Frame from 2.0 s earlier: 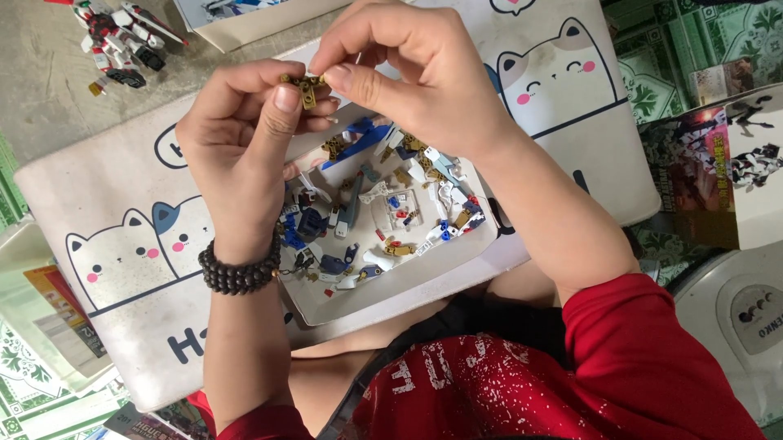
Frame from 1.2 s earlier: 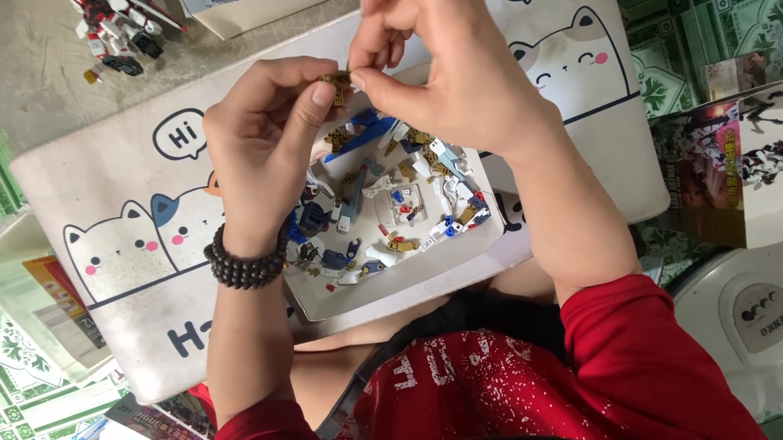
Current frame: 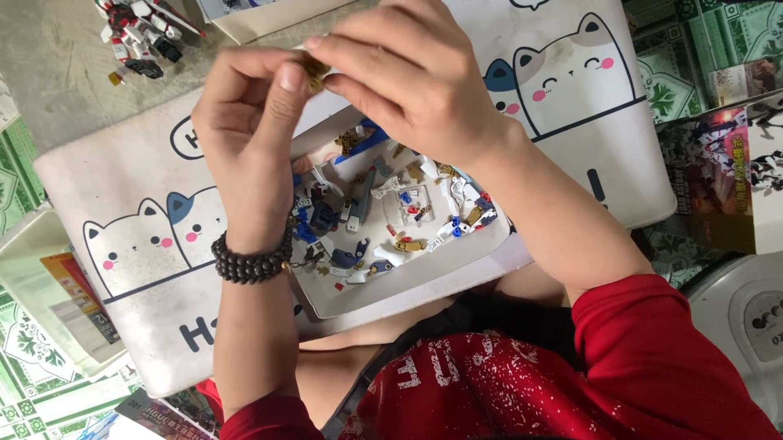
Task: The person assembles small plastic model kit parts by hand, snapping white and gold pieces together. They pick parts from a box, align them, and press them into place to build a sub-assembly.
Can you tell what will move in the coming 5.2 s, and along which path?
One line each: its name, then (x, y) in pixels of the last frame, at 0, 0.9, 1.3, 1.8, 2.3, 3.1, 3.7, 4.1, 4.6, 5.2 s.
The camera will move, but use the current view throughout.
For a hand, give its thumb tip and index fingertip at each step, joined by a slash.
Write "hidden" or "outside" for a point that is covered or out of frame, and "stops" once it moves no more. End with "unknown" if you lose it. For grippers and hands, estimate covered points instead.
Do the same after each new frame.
gold plastic frame sub-assembly: (313, 76) (326, 96) (329, 90) (323, 101) (253, 58) (274, 75) (288, 78) (309, 79) (299, 74) (311, 83)
gold plastic armor shell piece: (349, 141) (349, 141) (349, 141) (349, 141) (349, 141) (330, 110) (307, 72) (325, 69) (330, 54) (317, 80)
left hand: (294, 77)/(294, 66) (313, 90)/(310, 71) (321, 85)/(306, 61) (308, 87)/(309, 73) (244, 63)/(234, 38) (265, 77)/(253, 54) (288, 92)/(271, 75) (312, 100)/(287, 87) (315, 105)/(304, 100) (321, 100)/(249, 57)
right hand: (327, 72)/(313, 46) (333, 69)/(322, 54) (335, 65)/(322, 51) (328, 72)/(316, 59) (340, 90)/(345, 92) (334, 149)/(328, 140) (326, 71)/(295, 53) (345, 65)/(306, 57) (349, 62)/(312, 36) (341, 79)/(317, 59)

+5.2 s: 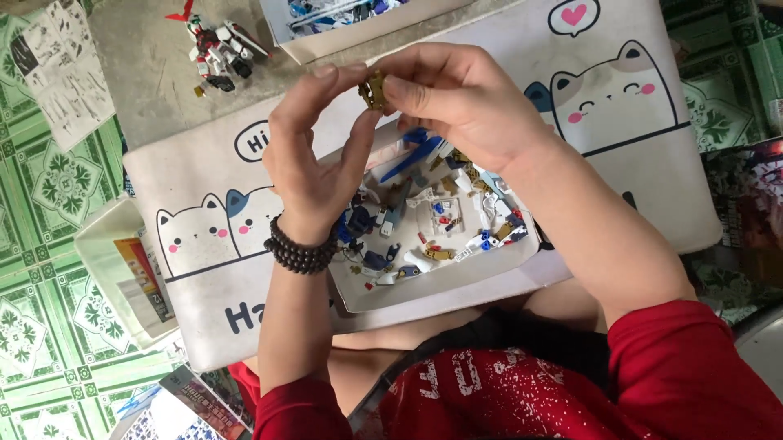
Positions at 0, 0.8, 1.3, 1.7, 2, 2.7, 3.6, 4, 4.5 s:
gold plastic frame sub-assembly: (369, 93) (383, 88) (379, 87) (383, 85) (394, 101) (379, 108) (376, 109) (375, 111) (375, 117)
gold plastic armor shell piece: (376, 90) (388, 86) (384, 86) (387, 83) (397, 97) (382, 106) (379, 106) (377, 108) (378, 115)
left hand: (376, 108)/(324, 70) (385, 104)/(354, 78) (388, 105)/(348, 80) (377, 104)/(358, 70) (399, 115)/(369, 68) (400, 116)/(372, 81) (385, 125)/(346, 117) (383, 129)/(343, 126) (383, 133)/(353, 117)
right hand: (396, 90)/(376, 73) (398, 93)/(385, 72) (400, 87)/(382, 74) (406, 83)/(384, 76) (410, 92)/(394, 95) (397, 102)/(385, 90) (392, 112)/(386, 97) (395, 106)/(395, 98) (386, 118)/(393, 110)

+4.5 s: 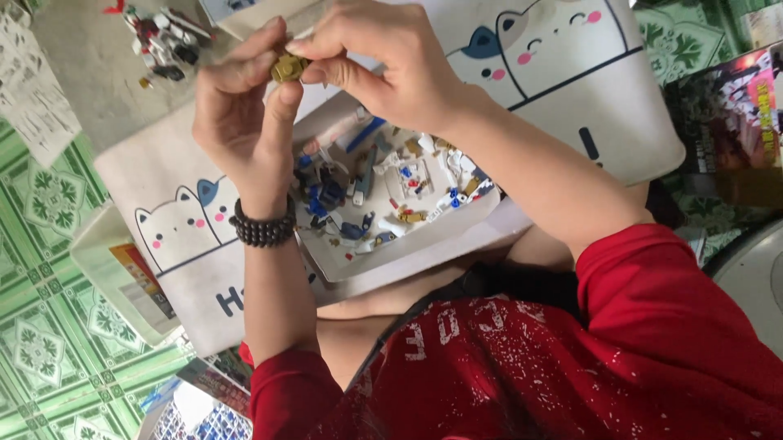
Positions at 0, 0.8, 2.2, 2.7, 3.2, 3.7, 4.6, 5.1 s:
gold plastic frame sub-assembly: (288, 70) (299, 73) (306, 71) (290, 64) (299, 68) (306, 64) (291, 49) (261, 65)
gold plastic armor shell piece: (289, 67) (302, 70) (307, 69) (291, 63) (302, 66) (307, 62) (293, 48) (262, 64)
left hand: (301, 87)/(265, 74) (306, 85)/(293, 94) (316, 77)/(301, 86) (306, 66)/(287, 62) (315, 76)/(293, 79) (309, 69)/(290, 83) (315, 64)/(266, 21) (277, 66)/(239, 32)
right hand: (301, 69)/(301, 58) (316, 74)/(327, 61) (341, 52)/(329, 51) (309, 58)/(303, 41) (323, 61)/(318, 51) (325, 49)/(315, 39) (304, 34)/(292, 9) (307, 56)/(316, 40)

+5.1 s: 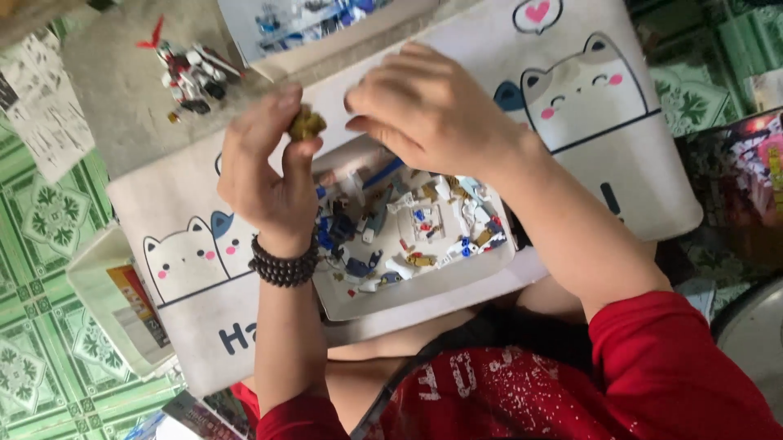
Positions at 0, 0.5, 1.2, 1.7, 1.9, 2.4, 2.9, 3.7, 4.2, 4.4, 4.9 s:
gold plastic frame sub-assembly: (306, 125) (321, 122) (325, 113) (332, 108) (332, 120) (340, 127) (340, 126) (330, 117) (340, 117) (340, 119) (330, 106)
gold plastic armor shell piece: (307, 123) (323, 121) (327, 111) (333, 107) (333, 118) (341, 126) (341, 125) (332, 116) (342, 115) (342, 117) (332, 105)
left hand: (321, 125)/(290, 96) (343, 133)/(302, 103) (325, 124)/(310, 86) (332, 122)/(318, 88) (337, 131)/(329, 108) (345, 143)/(338, 126) (352, 138)/(337, 123) (342, 121)/(321, 97) (341, 124)/(331, 118) (345, 127)/(332, 123) (333, 124)/(324, 113)
right hand: (346, 114)/(357, 102) (344, 119)/(325, 94) (344, 110)/(329, 90) (362, 97)/(340, 81) (365, 109)/(345, 93) (371, 129)/(358, 122) (371, 130)/(349, 112) (351, 106)/(332, 87) (368, 112)/(353, 94) (371, 109)/(353, 94) (367, 102)/(342, 85)

